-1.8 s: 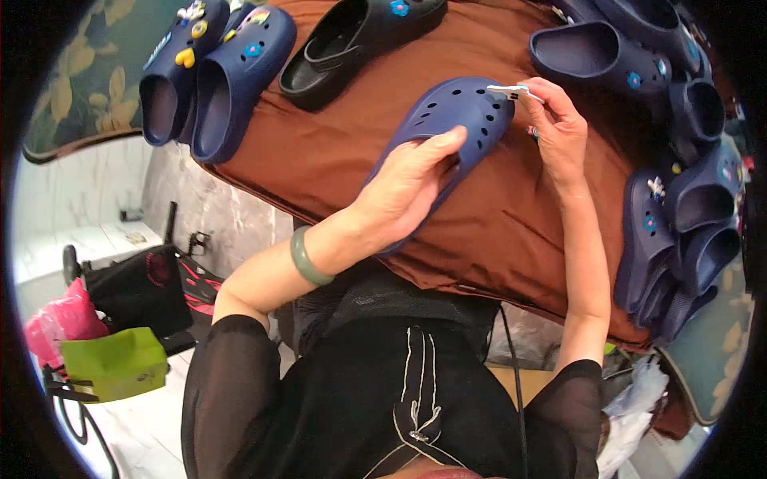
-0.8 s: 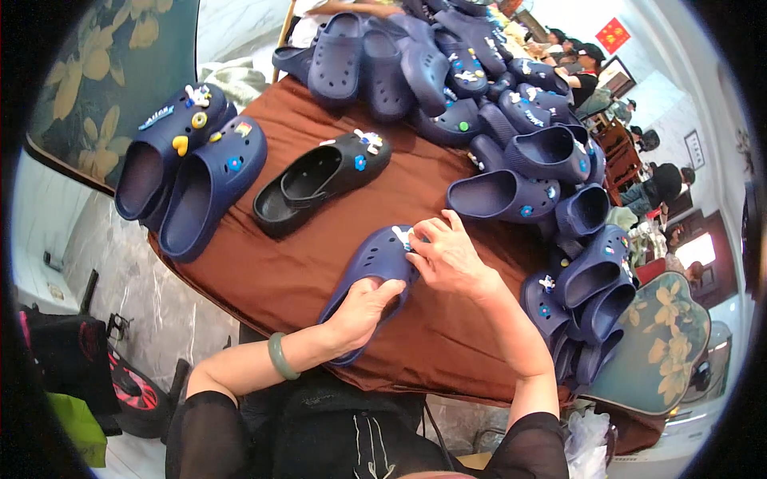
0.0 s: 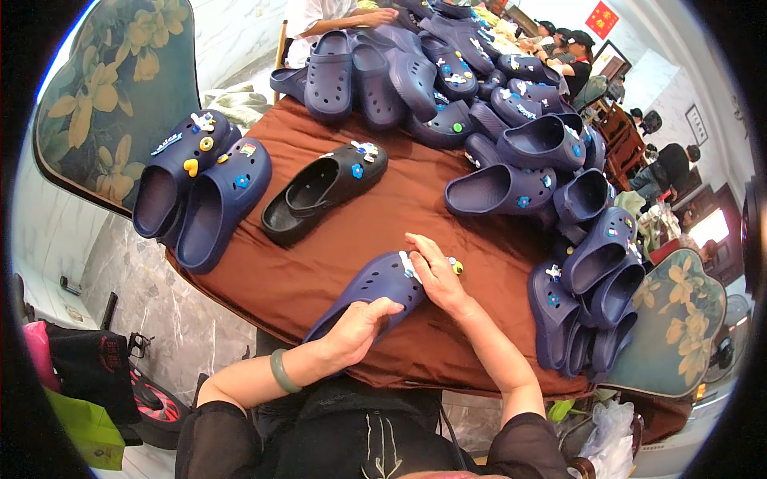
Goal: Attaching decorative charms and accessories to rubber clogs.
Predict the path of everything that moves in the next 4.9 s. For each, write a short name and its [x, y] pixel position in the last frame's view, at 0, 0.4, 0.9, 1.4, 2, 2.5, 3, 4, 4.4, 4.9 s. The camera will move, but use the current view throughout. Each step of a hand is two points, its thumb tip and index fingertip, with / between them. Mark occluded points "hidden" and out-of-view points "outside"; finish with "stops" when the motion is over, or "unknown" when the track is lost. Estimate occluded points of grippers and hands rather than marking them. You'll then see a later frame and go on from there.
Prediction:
navy blue clog: [372, 293] [373, 291] [381, 294] [382, 298] [375, 305] [368, 306] [373, 308] [375, 324] stops
white and light blue bunny charm: [407, 265] [409, 263] [413, 268] [413, 272] [419, 272] hidden hidden [435, 313] stops
round yellow charm: [457, 267] [457, 267] [457, 271] [458, 274] [466, 258] [393, 276] [389, 280] [396, 298] stops
left hand: [396, 307]/[404, 299] [395, 307]/[403, 300] [396, 309]/[402, 304] [396, 314]/[401, 310] [406, 316]/[407, 316] [411, 325]/[411, 322] [404, 312]/[411, 299] [398, 341]/[399, 323] [398, 349]/[396, 318] [399, 342]/[396, 311]
right hand: [412, 259]/[407, 245] [413, 267]/[413, 246] [449, 268]/[451, 260] [446, 274]/[453, 264] [472, 255]/[462, 255] [391, 273]/[392, 269] [395, 286]/[390, 280] [400, 304]/[400, 296] [397, 314]/[374, 289] [393, 308]/[376, 287]

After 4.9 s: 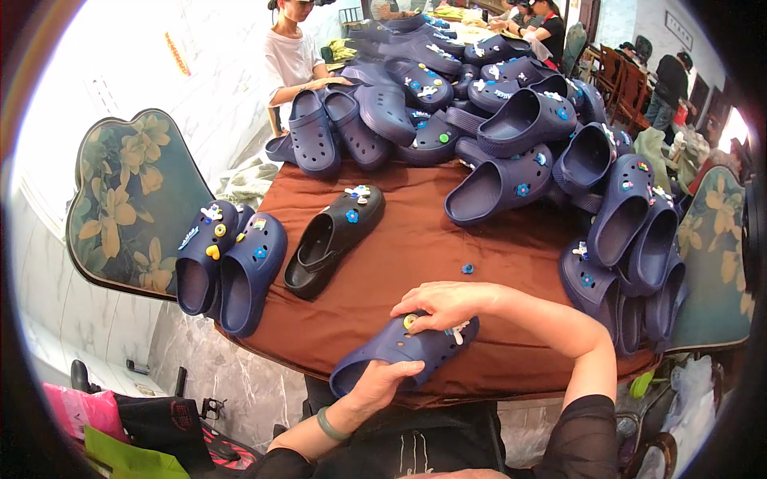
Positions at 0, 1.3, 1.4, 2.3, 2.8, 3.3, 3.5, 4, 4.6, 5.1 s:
navy blue clog: [401, 352] [383, 321] [380, 324] [374, 318] [380, 320] [384, 320] [383, 320] [384, 317] [391, 326] [404, 319]
white and light blue bunny charm: [457, 332] [411, 283] [420, 286] [406, 275] [394, 273] [394, 274] [394, 275] [393, 271] [407, 284] [419, 276]
round yellow charm: [411, 322] [374, 296] [381, 295] [371, 287] [363, 294] [365, 299] [365, 300] [365, 295] [375, 305] [386, 296]
small blue and pink charm: [467, 268] [474, 274] [474, 276] [412, 298] [405, 298] [410, 297] [411, 298] [410, 294] [412, 308] [423, 301]
left hand: [421, 364]/[418, 335] [372, 303]/[391, 295] [392, 313]/[402, 299] [408, 331]/[412, 305] [415, 328]/[413, 306] [418, 329]/[419, 315] [418, 330]/[420, 311] [421, 328]/[421, 314] [419, 334]/[421, 318] [429, 323]/[431, 309]
right hand: [411, 333]/[396, 317] [474, 277]/[475, 271] [475, 277]/[476, 272] [418, 306]/[413, 297] [420, 311]/[409, 298] [422, 305]/[414, 296] [427, 314]/[414, 297] [430, 313]/[411, 297] [427, 325]/[416, 310] [426, 321]/[424, 298]

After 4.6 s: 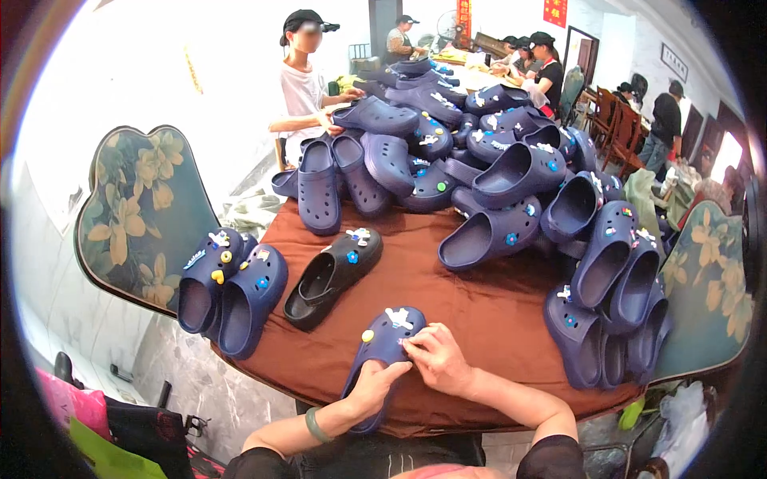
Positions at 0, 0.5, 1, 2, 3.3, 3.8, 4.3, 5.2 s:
navy blue clog: [382, 357] [397, 349] [403, 347] [405, 347] [403, 354] [401, 357] stops
white and light blue bunny charm: [399, 319] [412, 311] [420, 308] [419, 306] [420, 304] [417, 308] stops
round yellow charm: [368, 336] [378, 329] [385, 326] [384, 325] [385, 322] [384, 326] [385, 326] [391, 328]
left hand: [408, 365]/[410, 350] [418, 355]/[420, 343] [426, 355]/[427, 342] [411, 388]/[412, 362] [382, 363]/[377, 347] [380, 366]/[376, 350] [381, 366]/[376, 350] [391, 369]/[381, 355]
right hand: [416, 358]/[406, 343] [415, 354]/[414, 332] [421, 347]/[418, 329] [421, 344]/[418, 324] [426, 339]/[422, 321] [424, 341]/[420, 324] [425, 342]/[422, 324] [430, 337]/[424, 324]

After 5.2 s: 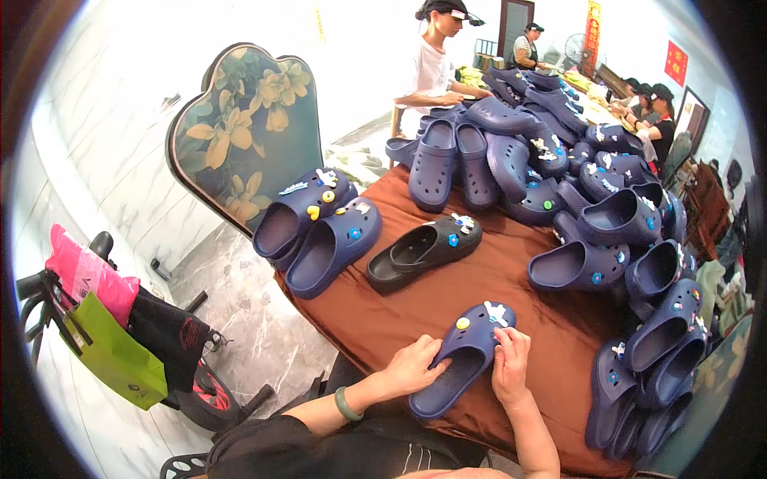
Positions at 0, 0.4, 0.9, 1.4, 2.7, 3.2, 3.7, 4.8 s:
navy blue clog: [464, 357] [456, 359] [464, 359] [465, 360] [574, 367] [585, 350] stops
white and light blue bunny charm: [496, 314] [488, 313] [497, 314] [498, 315] [603, 329] [603, 307] stops
round yellow charm: [463, 323] [453, 324] [463, 323] [462, 324] [583, 333] [585, 316] stops
black clog with charms: [424, 251] [424, 251] [424, 251] [424, 251] [424, 251] [424, 251] [440, 258] [441, 312]
white and dark blue bunny charm: [463, 223] [463, 223] [463, 223] [463, 223] [463, 223] [463, 223] [478, 236] [487, 281]
small white and pink charm: [466, 230] [466, 230] [466, 230] [466, 230] [466, 230] [466, 230] [480, 246] hidden
left hand: [447, 362]/[442, 345] [440, 364]/[436, 348] [446, 363]/[446, 343] [444, 362]/[447, 344] [491, 437]/[508, 403] [489, 412]/[496, 395] [444, 279]/[430, 275] [404, 354]/[390, 341]
right hand: [496, 346]/[497, 331] [492, 347]/[493, 329] [497, 347]/[500, 331] [497, 348]/[500, 333] [589, 374]/[607, 347] [516, 391]/[517, 379] [554, 387]/[554, 380] [483, 286]/[485, 273]

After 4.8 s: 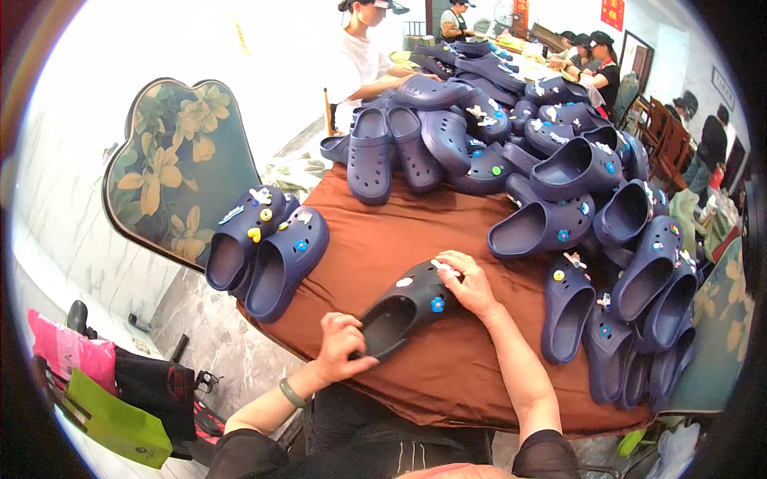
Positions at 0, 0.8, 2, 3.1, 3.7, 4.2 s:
left hand: [377, 360]/[358, 351] [370, 364]/[352, 356] [422, 305]/[427, 289] stops

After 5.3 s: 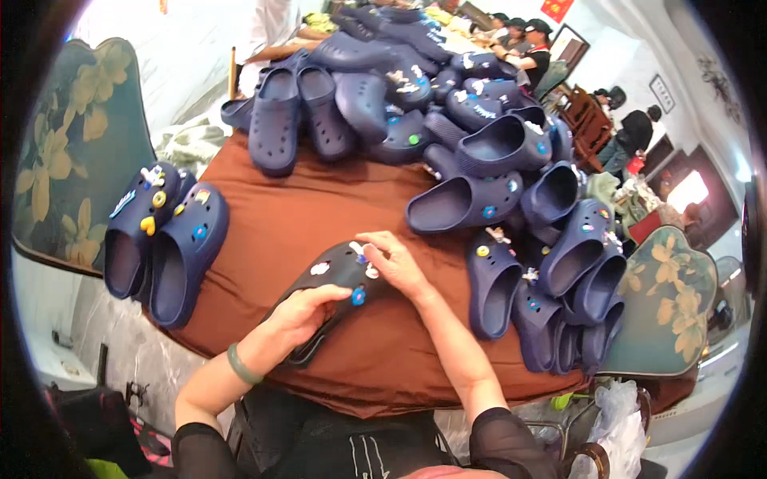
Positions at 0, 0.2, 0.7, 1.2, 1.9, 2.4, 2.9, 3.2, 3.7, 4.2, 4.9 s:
black clog with charms: [330, 296] [334, 291] [322, 321] [313, 314] [309, 315] [303, 316] [309, 318] [307, 316] [308, 309] stops
white and dark blue bunny charm: [361, 253] [370, 249] [358, 278] [360, 283] [362, 287] [359, 274] [392, 241] [391, 251] stops
small white and pink charm: [372, 273] [381, 269] [365, 299] [361, 305] [361, 306] [363, 300] [362, 308] [362, 307] [356, 265] [384, 270] [418, 276]
left hand: [349, 291]/[352, 276] [348, 295]/[353, 281] [331, 331]/[343, 298] [319, 326]/[335, 292] [323, 326]/[335, 294] [324, 319]/[334, 291] [323, 330]/[339, 299] [320, 324]/[332, 298] [315, 310]/[325, 285] [309, 301]/[312, 293] [314, 296]/[315, 291]
right hand: [364, 250]/[359, 237] [369, 249]/[363, 240] [360, 289]/[343, 267] [369, 299]/[351, 267] [369, 290]/[360, 268] [366, 273]/[361, 267] [405, 239]/[395, 242] [367, 297]/[364, 275] [363, 266]/[359, 266] [399, 287]/[406, 270] [333, 323]/[331, 301]

